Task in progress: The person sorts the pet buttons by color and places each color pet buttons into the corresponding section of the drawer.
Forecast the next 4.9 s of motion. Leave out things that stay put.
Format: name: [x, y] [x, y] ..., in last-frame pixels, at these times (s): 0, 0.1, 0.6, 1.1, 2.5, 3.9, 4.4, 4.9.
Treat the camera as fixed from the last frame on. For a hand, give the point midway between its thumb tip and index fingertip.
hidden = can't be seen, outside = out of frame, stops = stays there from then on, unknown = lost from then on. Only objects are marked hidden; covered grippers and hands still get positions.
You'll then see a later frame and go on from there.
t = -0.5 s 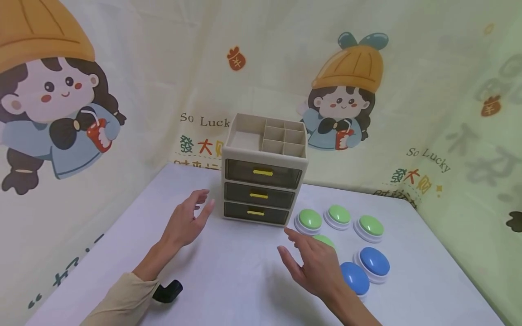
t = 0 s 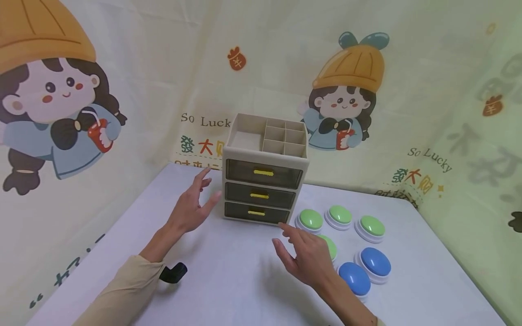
translucent gray drawer with yellow handle: [263, 174] [263, 174] [263, 174] [263, 174] [262, 172] [259, 200] stops
left hand: [213, 182] [215, 179] [216, 162] [221, 151] [226, 150] stops
right hand: [277, 236] [276, 234] [271, 224] [262, 211] [262, 175] [253, 222] [261, 248] [296, 240]

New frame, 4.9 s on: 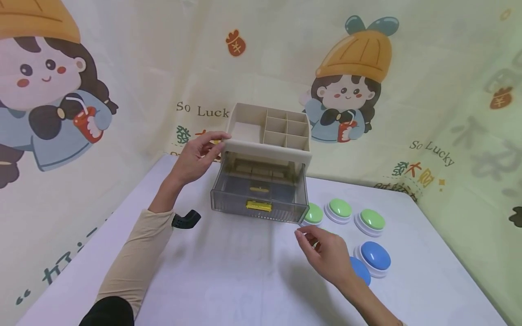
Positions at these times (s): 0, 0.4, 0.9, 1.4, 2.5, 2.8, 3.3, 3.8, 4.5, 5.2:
green pet button with white base: [312, 216] [312, 216] [312, 216] [312, 216] [315, 211] [319, 203] [328, 195] [334, 188] [327, 185] [300, 175]
right hand: [298, 237] [318, 210] [319, 202] [313, 208] [314, 208] [320, 201] [330, 192] [338, 187] [332, 185] [304, 168]

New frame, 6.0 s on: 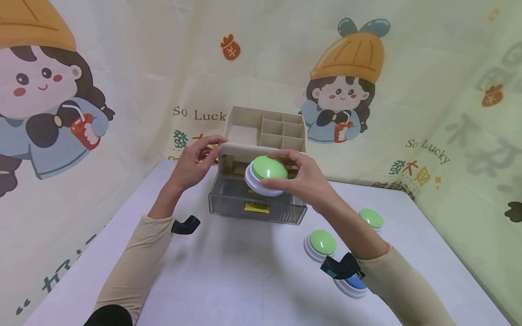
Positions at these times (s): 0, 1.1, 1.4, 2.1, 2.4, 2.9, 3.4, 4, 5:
green pet button with white base: [266, 175] [241, 183] [237, 189] stops
right hand: [265, 169] [236, 180] [235, 181] [240, 172] [246, 180] [263, 196] [280, 215] [296, 238] [310, 239]

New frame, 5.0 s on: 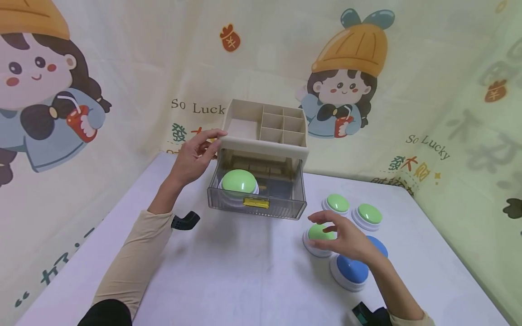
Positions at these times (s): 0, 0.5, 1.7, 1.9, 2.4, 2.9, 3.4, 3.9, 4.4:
green pet button with white base: [320, 239] [320, 239] [320, 239] [321, 237] [320, 232] [319, 235] [330, 218] [332, 200] [326, 189]
right hand: [309, 234] [315, 234] [314, 240] [316, 236] [318, 230] [318, 232] [331, 211] [334, 192] [327, 177]

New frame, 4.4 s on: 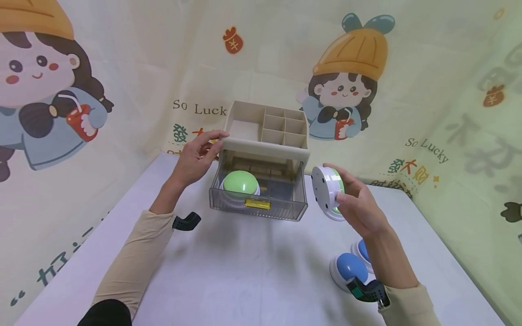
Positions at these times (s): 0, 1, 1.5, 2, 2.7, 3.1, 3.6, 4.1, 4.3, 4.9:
green pet button with white base: [328, 190] [293, 169] [282, 179] [277, 188] stops
right hand: [328, 178] [294, 162] [277, 176] [277, 180] [297, 169] [295, 185] [283, 207] [268, 230] [261, 236] [254, 224]

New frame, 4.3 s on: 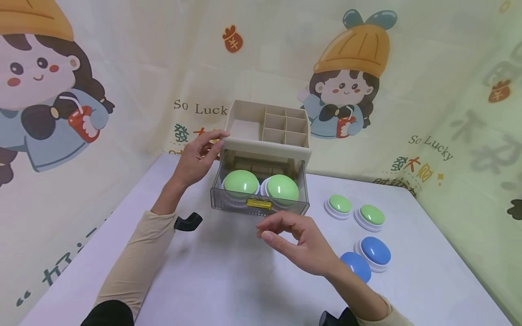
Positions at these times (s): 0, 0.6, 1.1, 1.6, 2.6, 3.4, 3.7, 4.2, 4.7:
translucent gray drawer with yellow handle: [259, 197] [259, 197] [260, 197] [263, 186] [263, 164] stops
right hand: [261, 235] [255, 223] [258, 215] [262, 199] [262, 168] [262, 184] [260, 191] [259, 196] [261, 190]

